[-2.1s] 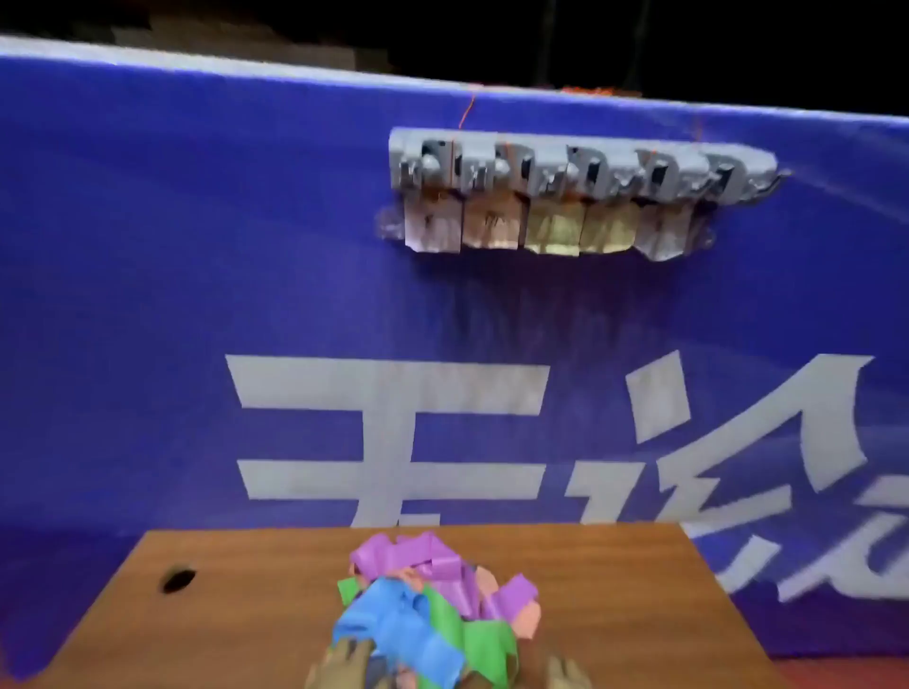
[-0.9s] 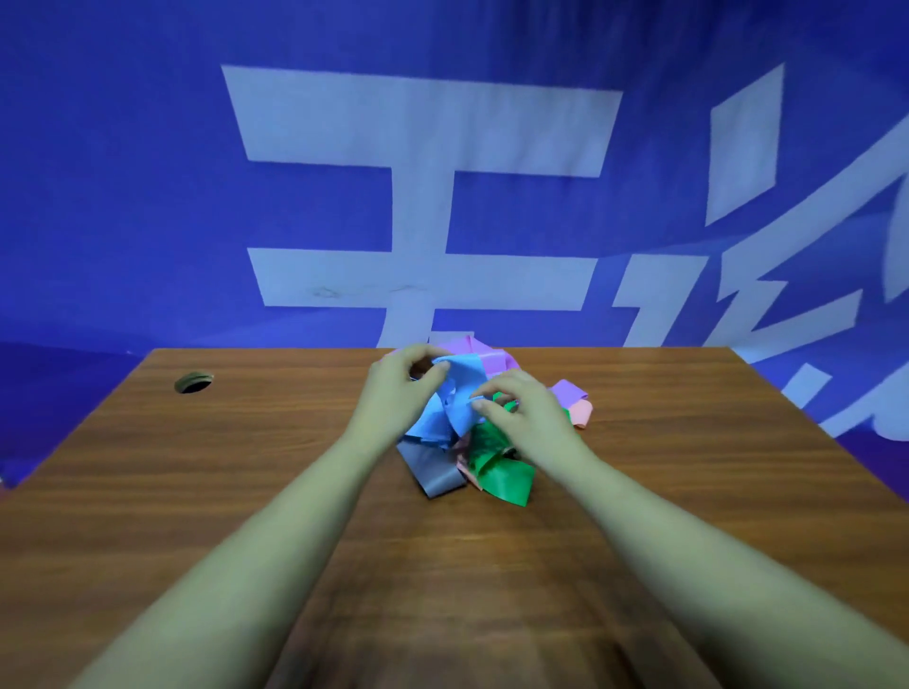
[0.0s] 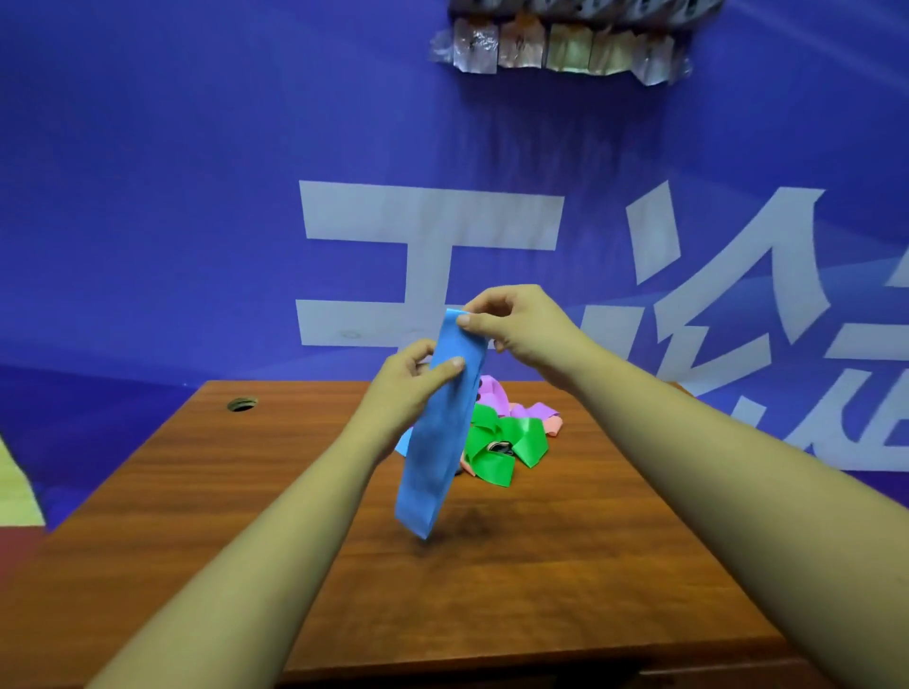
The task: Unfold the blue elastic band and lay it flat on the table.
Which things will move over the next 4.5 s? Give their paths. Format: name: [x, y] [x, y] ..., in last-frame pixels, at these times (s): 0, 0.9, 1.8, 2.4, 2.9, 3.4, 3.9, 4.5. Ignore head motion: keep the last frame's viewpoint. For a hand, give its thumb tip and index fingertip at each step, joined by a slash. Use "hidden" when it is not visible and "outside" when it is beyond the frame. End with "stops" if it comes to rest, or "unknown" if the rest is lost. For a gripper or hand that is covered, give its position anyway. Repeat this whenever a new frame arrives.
blue elastic band: [442, 422] [463, 511] [454, 516] stops
blue elastic band: [403, 443] [403, 443] [403, 443] [423, 421] [428, 374] [430, 423] [449, 433] [461, 427]
left hand: [462, 360]/[460, 359] [372, 513]/[366, 501] [393, 466]/[392, 460] [412, 421]/[410, 421] [419, 344]/[423, 344] [423, 355]/[430, 358] [405, 358]/[407, 373] [454, 413]/[464, 403]
right hand: [464, 319]/[463, 323] [553, 483]/[554, 482] [477, 470]/[475, 458] [450, 427]/[446, 429] [464, 385]/[459, 383] [445, 378]/[432, 386] [450, 359]/[454, 361] [484, 351]/[479, 360]

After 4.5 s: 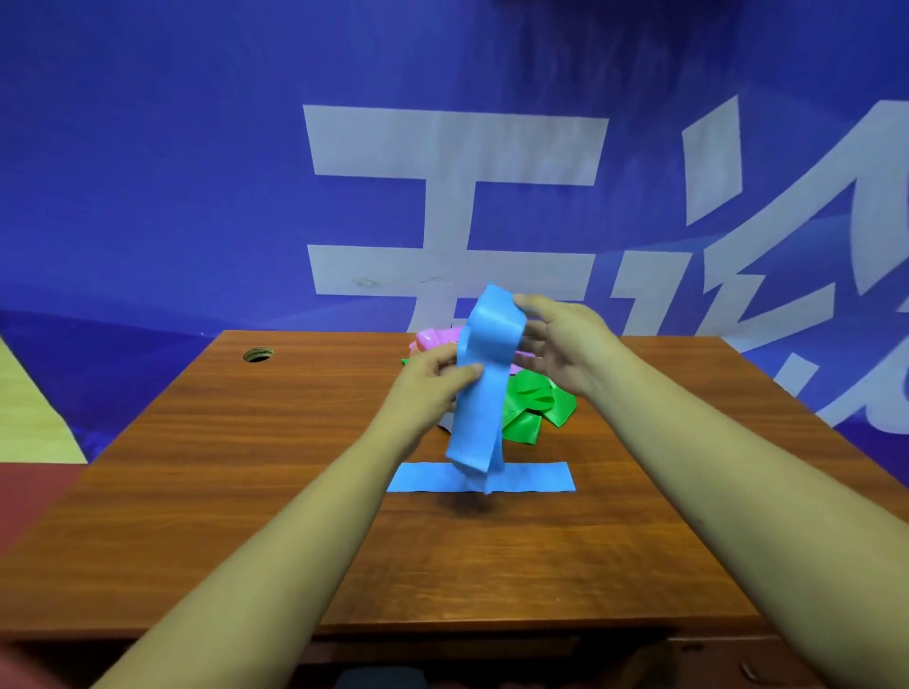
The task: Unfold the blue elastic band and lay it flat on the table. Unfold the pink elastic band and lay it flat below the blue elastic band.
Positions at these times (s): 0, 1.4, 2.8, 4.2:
blue elastic band: [483, 384] [515, 420] [486, 436] [466, 477]
left hand: [476, 370]/[487, 359] [454, 331]/[468, 348] [412, 469]/[421, 458] [369, 471]/[379, 459]
right hand: [510, 300]/[504, 310] [490, 348]/[486, 349] [581, 393]/[580, 393] [567, 465]/[568, 450]

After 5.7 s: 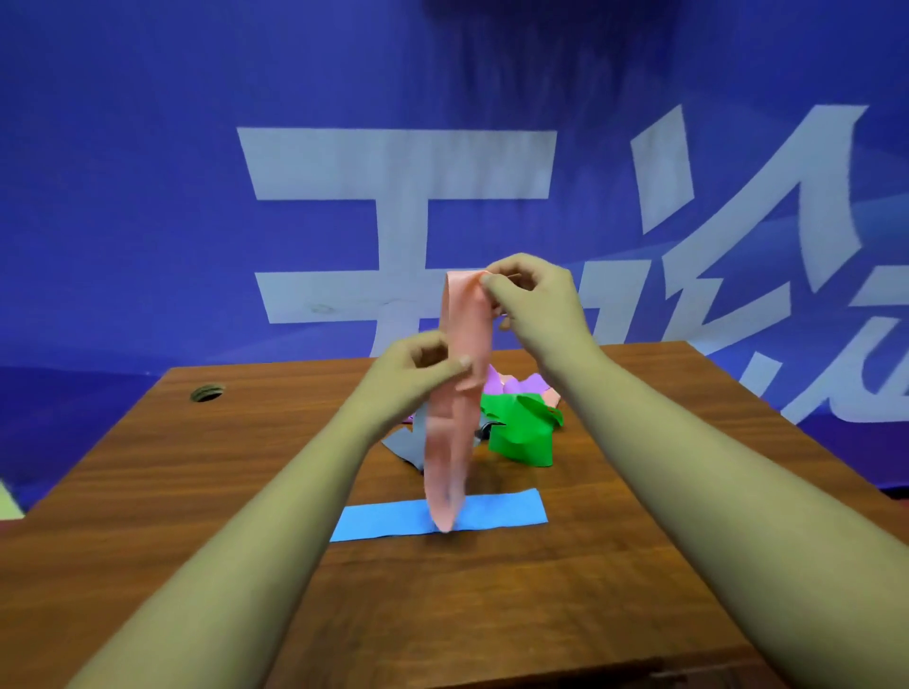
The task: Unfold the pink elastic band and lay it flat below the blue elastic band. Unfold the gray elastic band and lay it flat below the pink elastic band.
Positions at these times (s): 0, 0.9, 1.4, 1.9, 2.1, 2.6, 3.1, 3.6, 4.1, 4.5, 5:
pink elastic band: [457, 398] [451, 467] [448, 442] [464, 448] [462, 437] [450, 456] [425, 543] [424, 567] [430, 570] stops
left hand: [468, 360]/[468, 357] [455, 379]/[453, 368] [447, 379]/[457, 386] [463, 476]/[466, 464] [446, 488]/[453, 474] [390, 512]/[392, 509] [322, 565]/[326, 538] [297, 569]/[298, 546] [308, 565]/[306, 559] [384, 471]/[390, 468] [415, 462]/[410, 452]
right hand: [492, 282]/[484, 284] [468, 383]/[469, 383] [456, 361]/[458, 365] [496, 340]/[490, 347] [508, 347]/[502, 352] [538, 391]/[534, 392] [537, 508]/[534, 505] [549, 546]/[539, 550] [548, 548]/[548, 539] [479, 462]/[479, 447] [436, 453]/[438, 456]

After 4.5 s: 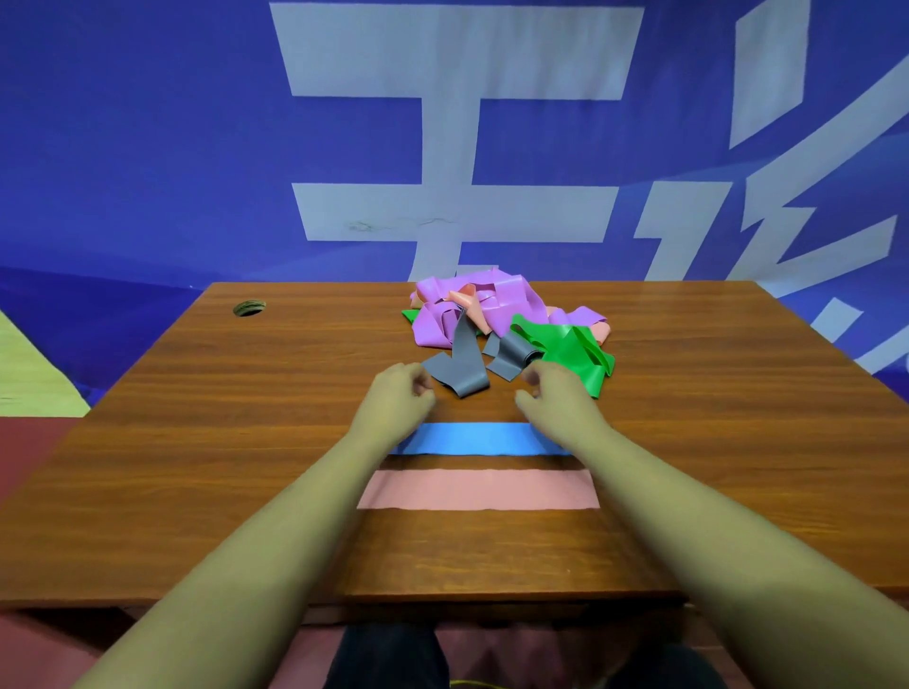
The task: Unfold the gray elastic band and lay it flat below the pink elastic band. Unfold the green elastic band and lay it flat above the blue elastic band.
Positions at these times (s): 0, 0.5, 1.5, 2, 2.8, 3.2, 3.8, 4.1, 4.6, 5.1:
gray elastic band: [462, 364] [460, 348] [481, 249] [459, 394] [475, 371] [495, 412] [473, 549] [470, 552] [482, 542] [482, 542]
left hand: [424, 393]/[430, 391] [453, 388]/[449, 378] [422, 248]/[409, 227] [491, 224]/[490, 207] [500, 369]/[493, 383] [419, 474]/[416, 479] [342, 530]/[337, 529] [345, 546]/[339, 523] [352, 487]/[350, 489] [498, 390]/[502, 394]
right hand: [524, 392]/[523, 377] [476, 381]/[478, 384] [527, 265]/[521, 260] [519, 198]/[510, 205] [524, 199]/[530, 202] [606, 292]/[613, 301] [602, 512]/[612, 528] [597, 526]/[601, 530] [585, 474]/[594, 458] [575, 405]/[578, 383]

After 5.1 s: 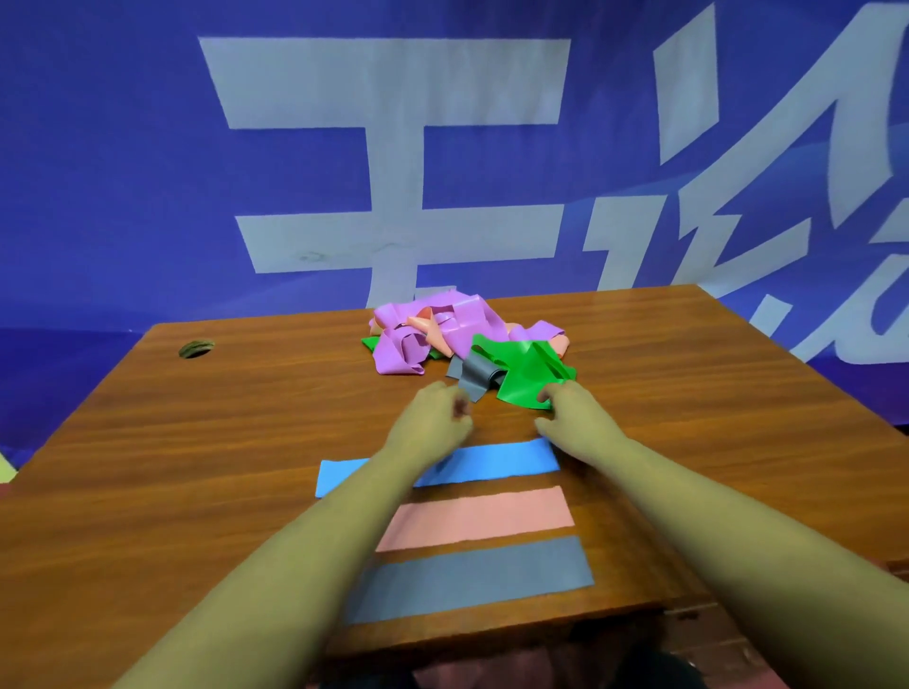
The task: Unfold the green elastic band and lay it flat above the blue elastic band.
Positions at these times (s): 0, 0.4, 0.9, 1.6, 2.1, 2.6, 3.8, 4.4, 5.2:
green elastic band: [530, 378] [521, 374] [571, 354] [543, 400] [490, 408] [479, 374] [434, 430] [452, 430] [452, 430]
green elastic band: [516, 351] [516, 351] [516, 351] [516, 351] [516, 351] [516, 351] [516, 351] [516, 351] [533, 335]
left hand: [461, 415]/[466, 418] [511, 407]/[509, 372] [529, 290]/[515, 263] [515, 239]/[500, 257] [491, 294]/[479, 288] [448, 458]/[458, 454] [340, 441]/[334, 417] [440, 391]/[446, 382] [487, 367]/[488, 354]
right hand: [539, 421]/[540, 398] [538, 390]/[534, 390] [549, 254]/[541, 256] [535, 264]/[537, 256] [496, 263]/[503, 274] [531, 202]/[532, 208] [523, 414]/[529, 409] [557, 385]/[560, 372] [556, 316]/[550, 316]

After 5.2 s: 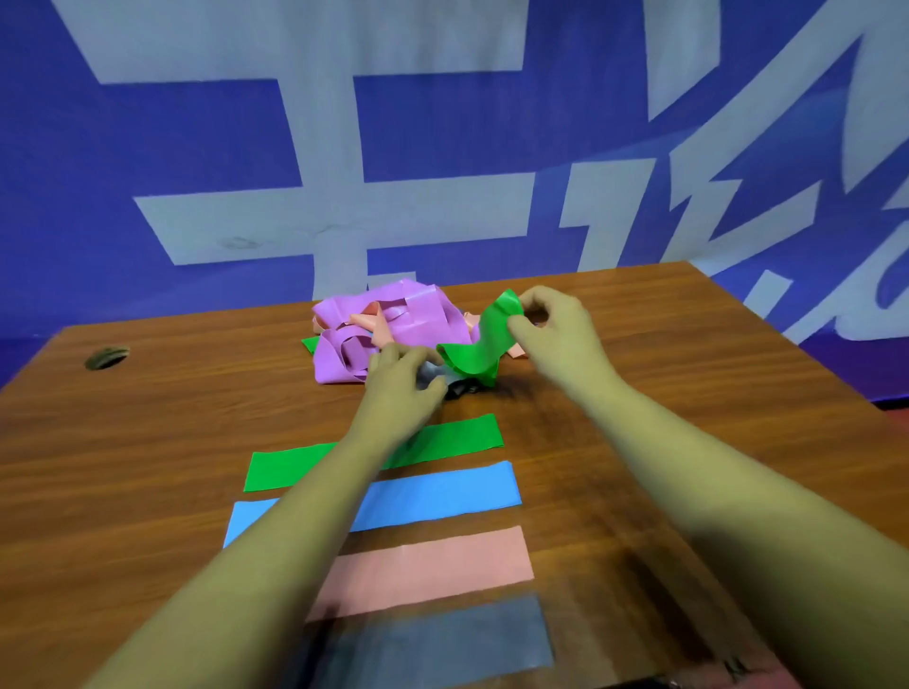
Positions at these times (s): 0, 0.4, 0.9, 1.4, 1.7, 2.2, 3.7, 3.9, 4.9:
green elastic band: [486, 345] [470, 354] [379, 450] [396, 460] [349, 481] [375, 437] [381, 432] [371, 444] [377, 451]
left hand: [438, 378]/[441, 361] [436, 282]/[439, 259] [390, 323]/[369, 322] [342, 289]/[331, 285] [305, 272]/[306, 284] [341, 302]/[378, 297] [231, 474]/[231, 464] [228, 463]/[224, 466] [250, 469]/[232, 460]
right hand: [515, 320]/[508, 320] [476, 250]/[470, 254] [421, 298]/[423, 271] [383, 291]/[381, 245] [401, 280]/[400, 298] [361, 251]/[366, 263] [516, 367]/[517, 371] [502, 400]/[501, 405] [488, 421]/[496, 413]

